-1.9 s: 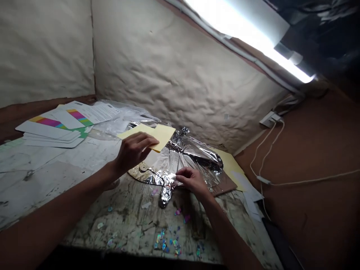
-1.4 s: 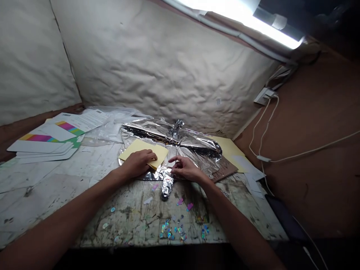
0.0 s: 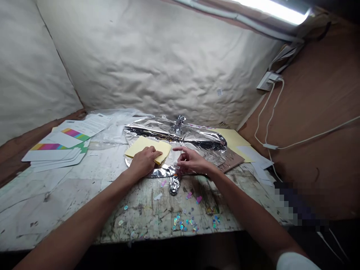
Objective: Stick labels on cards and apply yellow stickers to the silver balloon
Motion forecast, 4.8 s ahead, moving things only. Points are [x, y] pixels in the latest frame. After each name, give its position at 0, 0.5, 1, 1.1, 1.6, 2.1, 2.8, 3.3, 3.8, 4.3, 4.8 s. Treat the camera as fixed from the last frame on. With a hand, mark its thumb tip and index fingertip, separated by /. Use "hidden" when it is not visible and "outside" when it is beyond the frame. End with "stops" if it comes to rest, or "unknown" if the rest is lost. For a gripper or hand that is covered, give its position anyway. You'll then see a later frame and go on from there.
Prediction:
yellow sticker sheet: [148, 149] [148, 149] [148, 148] [149, 148] [147, 134] [147, 148] [155, 150] [161, 153] [158, 155] [159, 141] [158, 153]
silver foil balloon: [175, 154] [175, 154] [175, 154] [175, 154] [175, 154] [177, 153] [178, 152] [174, 135] [171, 128] [175, 129] [175, 129]
left hand: [154, 158]/[162, 154] [153, 157]/[161, 154] [153, 157]/[161, 154] [153, 157]/[161, 154] [144, 139]/[146, 133] [167, 160]/[172, 152] [171, 160]/[174, 159] [176, 169]/[176, 171] [175, 169]/[178, 163] [159, 145]/[153, 131] [154, 140]/[153, 137]
right hand: [177, 165]/[173, 151] [176, 168]/[172, 155] [176, 168]/[171, 157] [178, 166]/[175, 155] [179, 173]/[177, 174] [178, 165]/[182, 165] [180, 160]/[183, 162] [183, 123]/[185, 125] [177, 123]/[178, 116] [171, 146]/[167, 136] [172, 138]/[172, 143]

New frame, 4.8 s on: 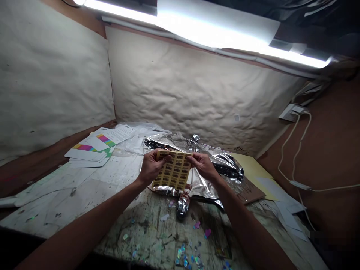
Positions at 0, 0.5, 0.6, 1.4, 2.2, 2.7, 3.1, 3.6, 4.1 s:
yellow sticker sheet: [172, 170] [167, 165] [168, 167] [169, 169] [172, 171] [170, 172] [176, 158] [170, 166] [169, 167]
left hand: [171, 157]/[170, 153] [172, 166]/[174, 162] [172, 168]/[175, 165] [174, 170]/[174, 168] [176, 169]/[173, 168] [172, 166]/[166, 168] [169, 166]/[173, 163] [167, 177]/[169, 179] [167, 177]/[169, 179]
right hand: [187, 157]/[186, 162] [175, 168]/[170, 163] [174, 169]/[169, 165] [174, 170]/[172, 169] [180, 166]/[180, 167] [190, 174]/[192, 174] [189, 189]/[190, 189] [187, 189]/[188, 189] [188, 190]/[186, 190]

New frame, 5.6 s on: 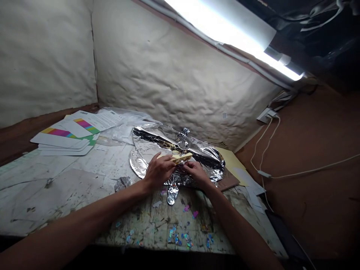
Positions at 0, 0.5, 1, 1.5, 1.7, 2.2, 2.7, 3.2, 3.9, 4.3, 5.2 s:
yellow sticker sheet: [177, 157] [184, 172] [181, 172] [176, 154] [172, 154] [170, 155] [160, 150] [163, 152] [161, 145] [167, 153] [158, 139]
silver foil balloon: [177, 164] [175, 143] [176, 140] [187, 139] [187, 139] [187, 139] [187, 139] [187, 139] [187, 139] [187, 139] hidden
silver foil balloon: hidden [183, 172] [183, 172] [183, 172] [183, 172] [183, 172] [183, 172] [183, 172] [183, 172] [179, 166] [177, 144]
left hand: [175, 167]/[177, 167] [180, 183]/[178, 187] [182, 194]/[179, 187] [169, 151]/[166, 139] [167, 150]/[167, 149] [172, 159]/[173, 154] [157, 139]/[156, 140] [160, 141]/[158, 142] [155, 138]/[152, 129] [172, 173]/[177, 161] [170, 170]/[168, 144]
right hand: [181, 165]/[184, 171] [187, 128]/[191, 133] [181, 136]/[183, 130] [187, 148]/[184, 137] [183, 149]/[187, 134] [179, 154]/[176, 153] [180, 175]/[183, 177] [177, 177]/[180, 178] [179, 189]/[174, 185] [180, 176]/[184, 178] [185, 127]/[186, 130]

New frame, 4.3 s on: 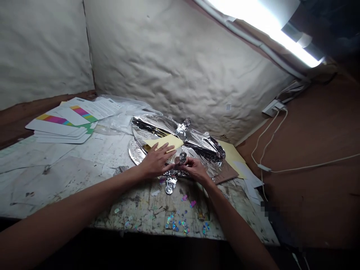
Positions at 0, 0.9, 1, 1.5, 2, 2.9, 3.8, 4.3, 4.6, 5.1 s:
yellow sticker sheet: [166, 143] [157, 129] [159, 129] [157, 131] [159, 131] [170, 143] [164, 149] [163, 146] [163, 147] [162, 144]
silver foil balloon: [178, 157] [177, 135] [179, 132] [180, 131] [182, 133] [184, 130] stops
left hand: [172, 164]/[176, 152] [170, 161]/[167, 134] [170, 162]/[168, 134] [169, 162]/[167, 135] [169, 162]/[167, 135] [167, 142]/[152, 116] [168, 145]/[171, 142] [168, 144]/[171, 140] [168, 147]/[172, 143] [169, 146]/[170, 144]
right hand: [179, 167]/[183, 168] [186, 118]/[187, 120] [186, 119]/[187, 121] [195, 141]/[197, 130] [221, 148]/[224, 141] [183, 139]/[185, 124] [176, 142]/[172, 140] [176, 143]/[172, 141] [176, 144]/[172, 143] [177, 144]/[174, 145]

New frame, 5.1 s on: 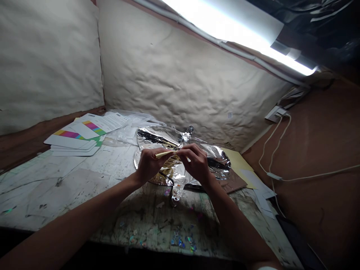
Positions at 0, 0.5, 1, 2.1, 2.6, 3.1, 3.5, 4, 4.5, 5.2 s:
yellow sticker sheet: [166, 154] [164, 153] [167, 154] [170, 149] [165, 155] [173, 141] [175, 149] [169, 150] [168, 156] [165, 158]
silver foil balloon: [180, 170] [180, 170] [180, 170] [181, 165] [185, 160] [182, 146] [181, 138] [185, 140] stops
left hand: [173, 156]/[174, 154] [164, 146]/[164, 143] [167, 146]/[165, 144] [166, 155]/[175, 147] [174, 168]/[177, 168] [177, 171]/[182, 151] [172, 159]/[176, 151] [164, 149]/[166, 142] [169, 154]/[167, 154] [168, 153]/[167, 155]
right hand: [180, 155]/[177, 155] [182, 169]/[183, 168] [181, 178]/[180, 177] [185, 181]/[185, 182] [186, 174]/[188, 174] unknown

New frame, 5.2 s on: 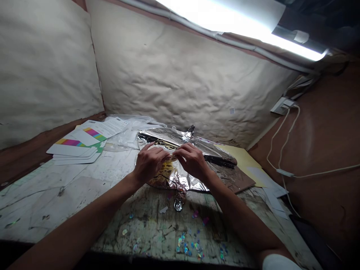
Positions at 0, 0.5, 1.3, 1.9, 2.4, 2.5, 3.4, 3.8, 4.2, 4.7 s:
yellow sticker sheet: [166, 161] [165, 163] [167, 166] [165, 163] [163, 160] [163, 160] [160, 156] [158, 154] [161, 148] [161, 147]
left hand: [168, 156]/[167, 158] [166, 153]/[165, 154] [169, 156]/[168, 155] [174, 171]/[170, 169] [171, 172]/[169, 170] [172, 172]/[169, 170] [166, 168]/[163, 170] [164, 164]/[161, 167] [158, 152]/[157, 154] [160, 152]/[167, 146]
right hand: [175, 155]/[173, 156] [177, 164]/[177, 165] [181, 182]/[179, 175] [183, 182]/[181, 178] [186, 187]/[186, 191] [187, 189]/[187, 193] [182, 182]/[179, 172] [190, 178]/[185, 174] [190, 190]/[183, 189] [188, 172]/[187, 174]

